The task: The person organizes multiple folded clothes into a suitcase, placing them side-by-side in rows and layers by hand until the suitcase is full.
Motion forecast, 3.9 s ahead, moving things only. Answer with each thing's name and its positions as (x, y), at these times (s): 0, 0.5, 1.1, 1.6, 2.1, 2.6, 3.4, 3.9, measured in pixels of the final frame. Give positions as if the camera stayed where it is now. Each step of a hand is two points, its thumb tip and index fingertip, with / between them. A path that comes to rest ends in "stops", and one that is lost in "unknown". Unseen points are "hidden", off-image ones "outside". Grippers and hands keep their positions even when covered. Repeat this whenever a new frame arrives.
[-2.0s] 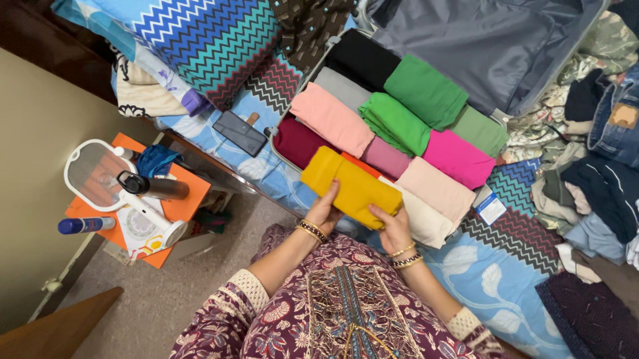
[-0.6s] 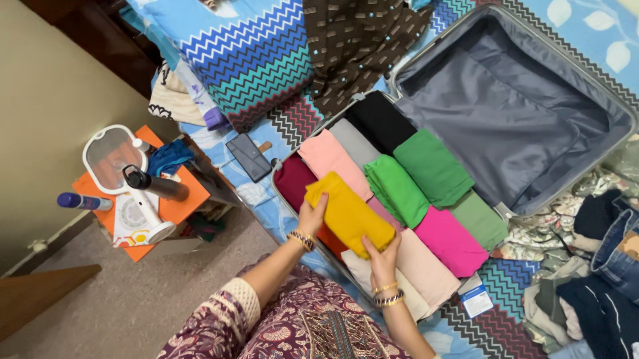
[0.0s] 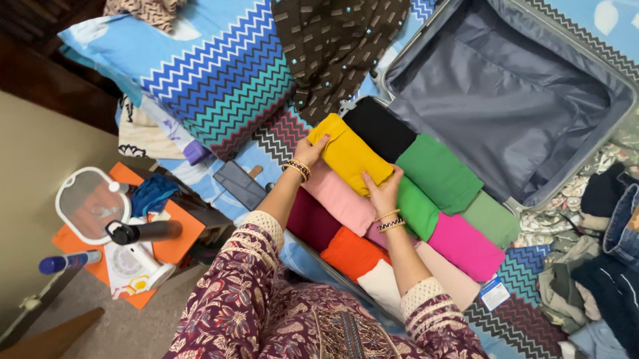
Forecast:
mustard yellow folded garment: (350, 153) (348, 156) (350, 152) (358, 155) (370, 154) (372, 164) stops
left hand: (328, 137)/(326, 137) (330, 156)/(330, 142) (340, 180)/(340, 144) (346, 191)/(338, 151) (356, 196)/(341, 152) (353, 195)/(340, 157) (345, 217)/(344, 187) (356, 284)/(370, 263)
right hand: (367, 173)/(391, 161) (365, 180)/(378, 169) (357, 193)/(362, 171) (352, 194)/(362, 174) (371, 222)/(381, 202) (382, 230)/(397, 208) (405, 283)/(425, 268) (387, 290)/(406, 270)

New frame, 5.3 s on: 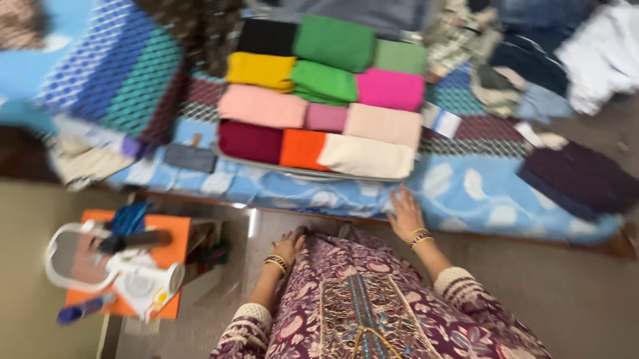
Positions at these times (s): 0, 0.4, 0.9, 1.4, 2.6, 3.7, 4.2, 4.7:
white folded garment: (599, 60) (599, 60) (599, 60) (599, 60) (595, 52) (458, 166) stops
left hand: (305, 237)/(300, 227) (317, 230)/(314, 221) (344, 216)/(342, 203) (350, 216)/(344, 205) (362, 216)/(356, 205) (401, 190)/(407, 178) (415, 211)/(435, 197) (405, 224)/(427, 206)
right hand: (388, 216)/(394, 189) (422, 219)/(425, 214) (503, 211)/(503, 208) (572, 142)/(592, 146) (570, 77)/(596, 54) (419, 203)/(425, 184) (552, 113)/(565, 114) (577, 72)/(627, 53)

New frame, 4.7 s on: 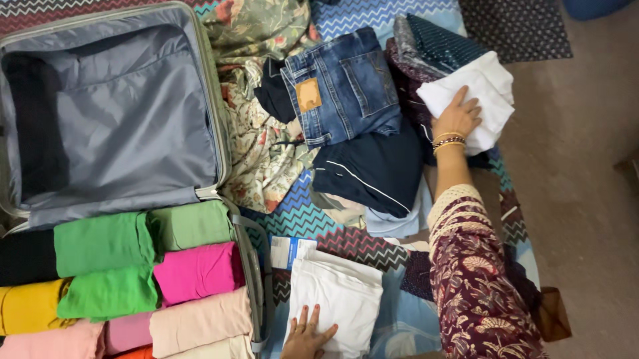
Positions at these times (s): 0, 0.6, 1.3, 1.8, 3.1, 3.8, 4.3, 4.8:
lavender-white folded garment: (471, 98) (475, 165) (345, 300) (316, 308) outside outside outside outside
left hand: (323, 353)/(338, 325) (327, 345)/(342, 317) (314, 298)/(300, 288) (301, 312)/(294, 296) outside outside outside outside
right hand: (433, 118)/(468, 88) (487, 203)/(498, 178) (380, 278)/(390, 265) (349, 293)/(355, 275) outside outside outside outside

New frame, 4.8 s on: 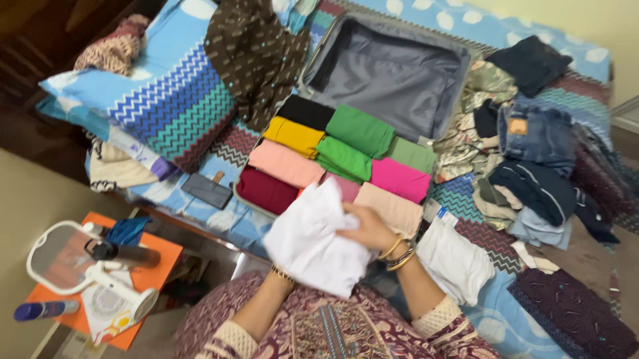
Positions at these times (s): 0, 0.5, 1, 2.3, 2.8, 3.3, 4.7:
lavender-white folded garment: (318, 239) (336, 209) (316, 209) (279, 199) (276, 201) (283, 207) (262, 194)
white folded garment: (454, 260) (454, 260) (454, 260) (454, 260) (454, 260) (454, 260) (441, 269)
left hand: (287, 214)/(317, 206) (309, 197)/(326, 194) (294, 195)/(315, 187) (263, 199)/(241, 181) (288, 216)/(265, 180) (293, 220)/(270, 184) (330, 253)/(337, 244)
right hand: (337, 233)/(336, 209) (355, 211)/(353, 186) (331, 220)/(319, 185) (301, 216)/(314, 201) (295, 226)/(304, 205) (302, 230)/(308, 210) (446, 274)/(453, 268)

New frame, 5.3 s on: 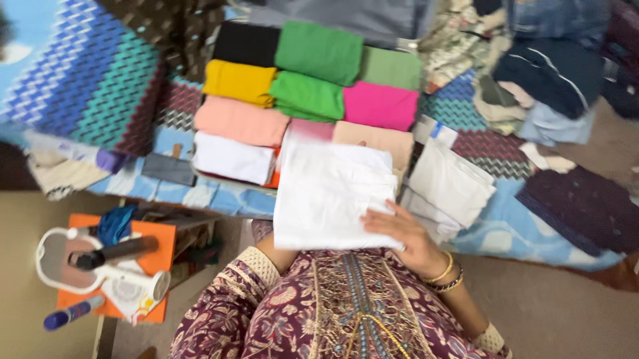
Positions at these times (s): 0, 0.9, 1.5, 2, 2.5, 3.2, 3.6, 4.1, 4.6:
white folded garment: (334, 194) (325, 199) (301, 179) (295, 178) (306, 156) (302, 153) (309, 154) (305, 157) (286, 165)
left hand: (322, 159)/(360, 156) (288, 174)/(322, 170) (279, 177)/(276, 165) (295, 156)/(299, 138) (296, 192)/(311, 142) (300, 202)/(311, 142) (306, 188)/(314, 143) (302, 203)/(305, 172) (304, 215)/(304, 188)
right hand: (390, 230)/(372, 222) (377, 201)/(375, 194) (340, 180)/(344, 171) (310, 195)/(312, 181) (316, 178)/(320, 168) (307, 199)/(309, 170) (316, 187)/(315, 166) (344, 217)/(339, 212) (426, 203)/(434, 183)

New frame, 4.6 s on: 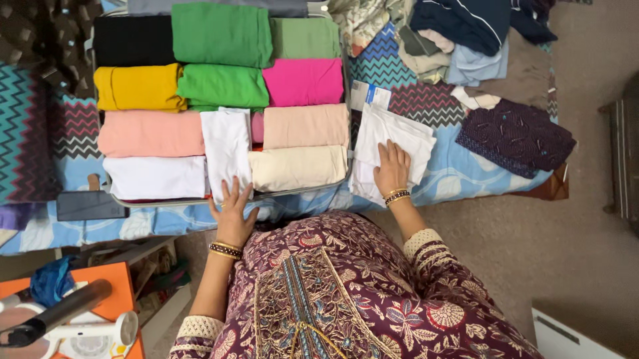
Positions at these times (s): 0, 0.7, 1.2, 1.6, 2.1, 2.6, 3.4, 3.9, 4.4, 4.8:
white folded garment: (392, 152) (363, 147) (316, 158) (254, 195) (247, 189) (221, 191) (163, 152) (178, 152) (164, 149) (181, 145)
left hand: (256, 211)/(248, 183) (297, 177)/(295, 154) (278, 152)/(273, 140) (223, 156)/(264, 136) (234, 166)/(259, 147) (195, 193)/(210, 164) (150, 147)/(136, 144) (154, 152)/(150, 146) (192, 157)/(171, 133) (202, 158)/(175, 134)
right hand: (378, 167)/(381, 145) (406, 133)/(393, 128) (341, 168)/(335, 121) (274, 181)/(269, 166) (276, 180)/(269, 144) (291, 193)/(283, 175) (225, 144)/(228, 138) (226, 141)/(240, 147) (207, 168)/(201, 144) (208, 175)/(203, 143)

